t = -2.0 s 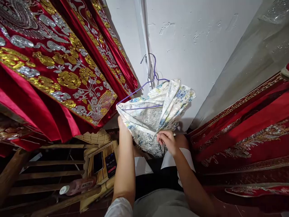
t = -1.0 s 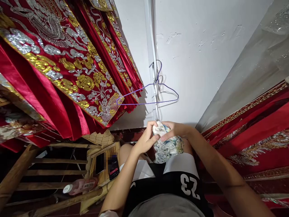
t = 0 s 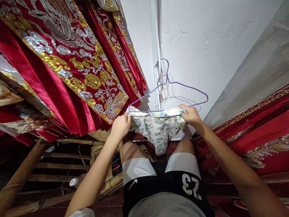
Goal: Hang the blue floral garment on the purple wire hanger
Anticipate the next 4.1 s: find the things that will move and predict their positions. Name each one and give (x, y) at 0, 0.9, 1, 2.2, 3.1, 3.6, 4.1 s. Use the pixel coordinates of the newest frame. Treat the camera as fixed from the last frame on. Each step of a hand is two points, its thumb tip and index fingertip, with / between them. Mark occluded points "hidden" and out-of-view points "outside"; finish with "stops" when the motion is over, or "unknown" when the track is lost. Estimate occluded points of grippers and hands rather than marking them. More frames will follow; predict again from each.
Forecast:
blue floral garment: (158, 128) (157, 131) (157, 131) (168, 118) (144, 114) (157, 120) (153, 119)
purple wire hanger: (168, 93) (168, 93) (168, 93) (167, 87) hidden hidden (160, 91)
left hand: (130, 116)/(131, 117) (143, 97)/(146, 94) (143, 97)/(146, 94) (130, 95)/(131, 93) unknown
right hand: (183, 115)/(178, 113) (182, 119)/(177, 113) (184, 118)/(178, 109) (214, 92)/(197, 91) (169, 142)/(163, 129) (171, 137)/(168, 138) (164, 138)/(165, 149)

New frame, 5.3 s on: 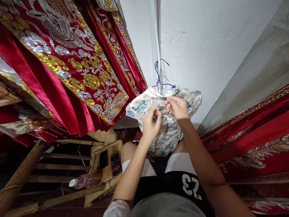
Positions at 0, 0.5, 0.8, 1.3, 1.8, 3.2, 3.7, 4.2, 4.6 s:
blue floral garment: (163, 118) (159, 113) (163, 113) (167, 128) (166, 147) (158, 128) (166, 120) (165, 119) (163, 110)
purple wire hanger: (161, 87) (161, 87) (161, 87) (161, 87) (161, 87) (164, 93) (159, 90) (157, 90) (138, 83)
left hand: (161, 116)/(163, 107) (129, 88)/(132, 91) unknown
right hand: (166, 96)/(166, 104) (161, 112)/(164, 118) (162, 125)/(163, 132) (169, 133)/(171, 140) unknown

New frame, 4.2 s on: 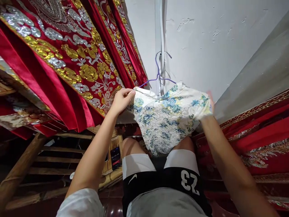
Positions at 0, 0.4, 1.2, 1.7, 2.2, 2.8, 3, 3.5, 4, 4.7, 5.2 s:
blue floral garment: (166, 116) (166, 107) (154, 134) (157, 111) (161, 116) (156, 115) (156, 115) (160, 111) (162, 111) (158, 110) (168, 115)
purple wire hanger: (160, 86) (141, 77) (153, 79) (162, 80) (168, 85) stops
left hand: (135, 92)/(136, 94) (133, 82)/(131, 92) unknown

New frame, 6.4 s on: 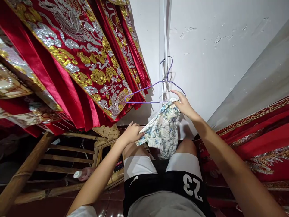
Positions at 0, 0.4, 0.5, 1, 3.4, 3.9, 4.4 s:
blue floral garment: (162, 130) (157, 128) (161, 127) (163, 124) (138, 137) (157, 113) (159, 116)
purple wire hanger: (160, 89) (160, 89) (160, 89) (174, 91) hidden hidden (165, 90)
left hand: (144, 134)/(144, 134) (135, 125)/(134, 126) (134, 118)/(135, 118) (132, 102)/(134, 104) unknown
right hand: (174, 101)/(170, 92) (174, 109)/(171, 110) (180, 110)/(181, 113) (184, 112)/(189, 115) (175, 150)/(172, 118) (175, 140)/(168, 137) (167, 136)/(166, 144)

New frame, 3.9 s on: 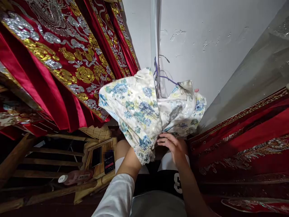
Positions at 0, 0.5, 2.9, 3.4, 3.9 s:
blue floral garment: (148, 113) (150, 117) (161, 115) (161, 130) (155, 145)
right hand: (165, 140)/(158, 137) (158, 136)/(157, 145) (164, 133)/(165, 138) (165, 127)/(160, 132) (154, 136)/(153, 137)

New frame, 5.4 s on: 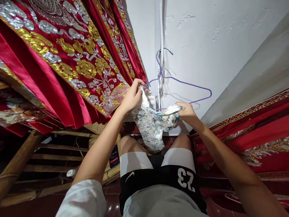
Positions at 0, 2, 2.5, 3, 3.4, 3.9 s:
blue floral garment: (153, 122) (127, 152) (160, 108) (159, 113) (149, 110) (152, 111)
purple wire hanger: (166, 88) (137, 125) (173, 72) (164, 81) (162, 74) (162, 74)
left hand: (141, 90)/(145, 87) (154, 92)/(156, 111) (134, 114)/(138, 112) (148, 132)/(144, 124) (154, 134)/(149, 125) (150, 133)/(148, 126)
right hand: (177, 110)/(178, 112) (170, 116)/(171, 119) unknown

